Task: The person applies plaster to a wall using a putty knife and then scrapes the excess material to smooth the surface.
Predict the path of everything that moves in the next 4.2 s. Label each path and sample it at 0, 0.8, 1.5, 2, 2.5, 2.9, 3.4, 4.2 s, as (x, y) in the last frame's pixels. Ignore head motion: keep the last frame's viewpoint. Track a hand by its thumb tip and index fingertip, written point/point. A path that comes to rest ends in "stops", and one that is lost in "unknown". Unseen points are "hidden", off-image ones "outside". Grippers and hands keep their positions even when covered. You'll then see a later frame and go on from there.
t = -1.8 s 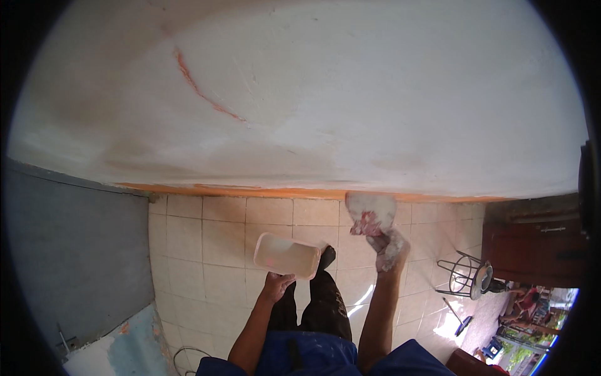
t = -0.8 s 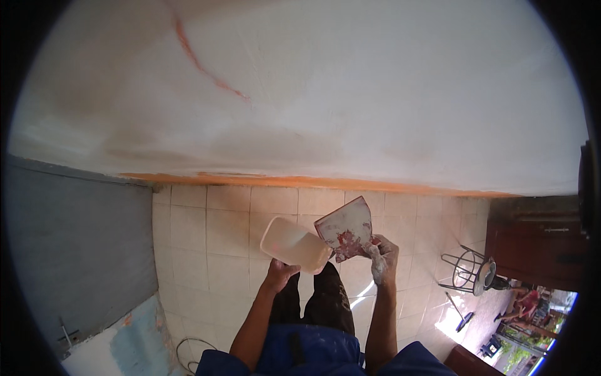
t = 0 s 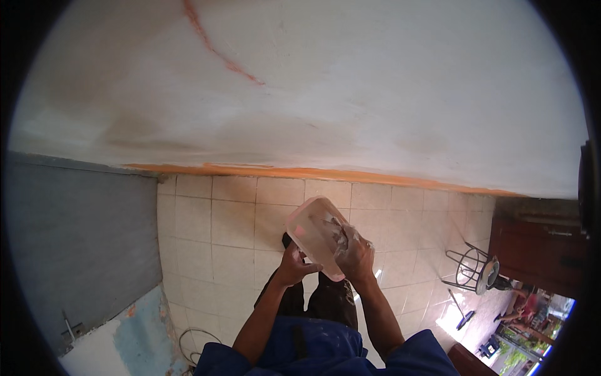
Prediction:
pink plastic plaster tub: (317, 238) (319, 245) (310, 229) (312, 222) (311, 211) (318, 197) (316, 195) (318, 202)
plaster-covered red putty knife: (334, 234) (331, 245) (348, 231) (349, 227) (343, 205) (346, 187) (346, 208) (364, 194)
left hand: (323, 267)/(314, 233) (319, 274)/(316, 243) (315, 256)/(311, 232) (318, 245)/(314, 227) (321, 227)/(319, 219) (331, 206)/(330, 205) (327, 206)/(326, 204) (327, 214)/(324, 207)
right hand: (342, 238)/(342, 226) (346, 232)/(342, 231) (366, 237)/(364, 231) (363, 237)/(363, 229) (353, 216)/(353, 210) (362, 195)/(357, 189) (360, 217)/(357, 210) (386, 211)/(380, 201)

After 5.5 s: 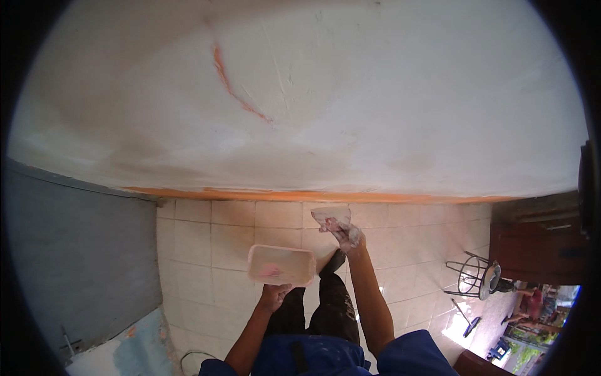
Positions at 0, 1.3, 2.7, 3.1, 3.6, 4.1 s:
pink plastic plaster tub: (282, 265) (270, 274) (263, 281) stops
plaster-covered red putty knife: (332, 219) (327, 200) (329, 201) (347, 198) (350, 222) (353, 200)
left hand: (290, 286)/(286, 270) (282, 295)/(272, 277) (274, 302)/(264, 283) stops
right hand: (347, 223)/(339, 220) (337, 207)/(334, 199) (338, 209)/(338, 203) (367, 214)/(359, 203) (353, 227)/(350, 220) (365, 208)/(357, 204)

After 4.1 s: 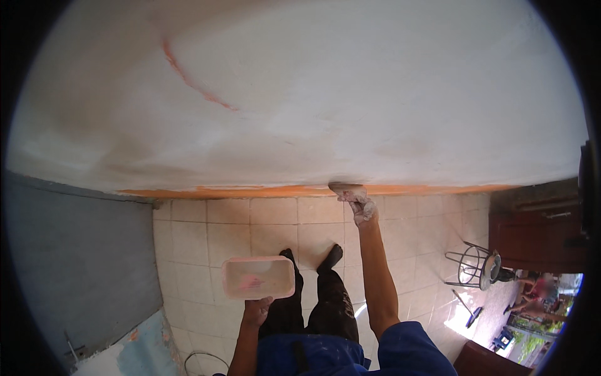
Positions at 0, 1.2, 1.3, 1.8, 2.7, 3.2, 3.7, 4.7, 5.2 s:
pink plastic plaster tub: (258, 277) (255, 277) (255, 276) (259, 273) (252, 276) (251, 275) (246, 278) (244, 274) (235, 269)
plaster-covered red putty knife: (348, 192) (338, 192) (340, 190) (371, 188) (345, 184) (335, 225) (341, 180) (319, 237) (342, 219)
left hand: (270, 299)/(260, 281) (268, 299)/(258, 280) (268, 299)/(258, 280) (271, 296)/(261, 278) (265, 298)/(254, 280) (264, 297)/(254, 280) (262, 298)/(251, 281) (259, 298)/(248, 278) (242, 295)/(236, 277)
right hand: (361, 199)/(353, 196) (355, 196)/(347, 192) (357, 194)/(348, 190) (404, 205)/(394, 197) (370, 192)/(360, 185) (353, 233)/(350, 231) (359, 178)/(353, 179) (334, 244)/(330, 239) (351, 230)/(351, 226)

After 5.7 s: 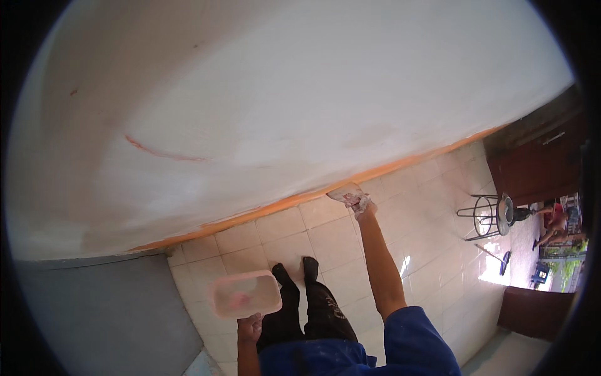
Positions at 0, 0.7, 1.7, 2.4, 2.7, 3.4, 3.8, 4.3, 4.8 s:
pink plastic plaster tub: (246, 294) (250, 294) (248, 297) (223, 309) (216, 307) (219, 311) (218, 312) (222, 314) (224, 319)
plaster-covered red putty knife: (347, 195) (392, 188) (350, 222) (276, 197) (267, 200) (282, 215) (267, 200) (297, 259) (300, 254)
left hand: (259, 316)/(248, 299) (266, 315)/(256, 299) (263, 318)/(254, 301) (240, 329)/(229, 313) (231, 330)/(221, 313) (236, 330)/(226, 314) (236, 332)/(225, 316) (241, 336)/(228, 318) (239, 339)/(231, 322)
right hand: (361, 192)/(359, 195) (406, 196)/(405, 193) (357, 223)/(356, 224) (283, 195)/(282, 195) (287, 206)/(281, 202) (293, 217)/(291, 215) (287, 193)/(282, 197) (334, 266)/(321, 259) (315, 259)/(311, 250)

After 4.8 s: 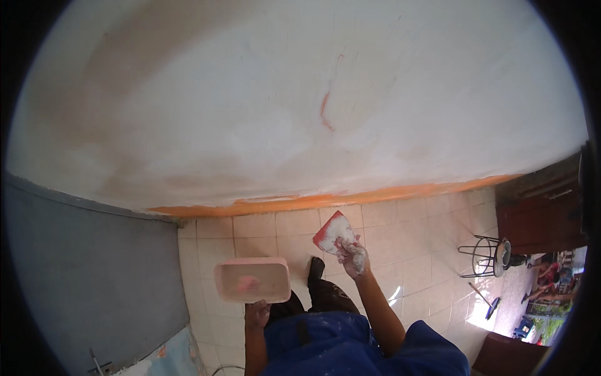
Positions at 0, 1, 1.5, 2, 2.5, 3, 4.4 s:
plaster-covered red putty knife: (335, 235) (317, 208) (321, 191) (322, 223) (309, 217) (318, 184) (314, 210)
right hand: (347, 240)/(345, 234) (320, 211)/(320, 208) (330, 189)/(325, 188) (329, 238)/(324, 230) (321, 224)/(317, 222) (323, 186)/(324, 188) (326, 224)/(320, 220)

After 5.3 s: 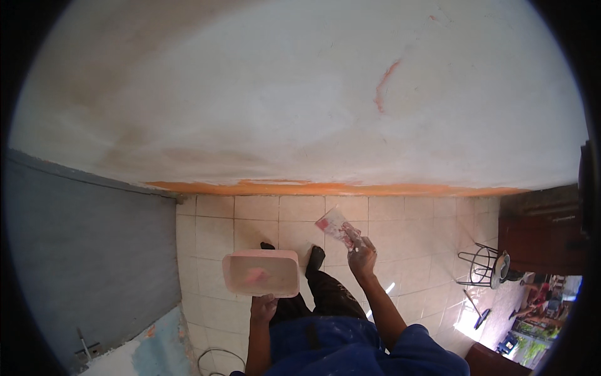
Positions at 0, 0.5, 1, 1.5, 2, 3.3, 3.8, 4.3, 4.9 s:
pink plastic plaster tub: (261, 273) (258, 271) (239, 262) (214, 253) (213, 248) (200, 241) (198, 241) (193, 245) (194, 246)
plaster-covered red putty knife: (336, 227) (339, 229) (329, 215) (320, 188) (320, 211) (331, 192) (322, 213) (306, 215) (311, 204)
left hand: (275, 297)/(266, 278) (268, 296)/(261, 275) (244, 289)/(243, 267) (213, 278)/(214, 257) (210, 276)/(213, 253) (197, 268)/(201, 251) (197, 268)/(200, 250) (191, 272)/(195, 253) (192, 274)/(195, 253)
right hand: (355, 244)/(351, 232) (355, 248)/(352, 233) (333, 223)/(337, 219) (318, 187)/(320, 186) (324, 211)/(321, 210) (332, 192)/(330, 193) (324, 213)/(323, 211) (301, 221)/(303, 219) (305, 214)/(309, 211)

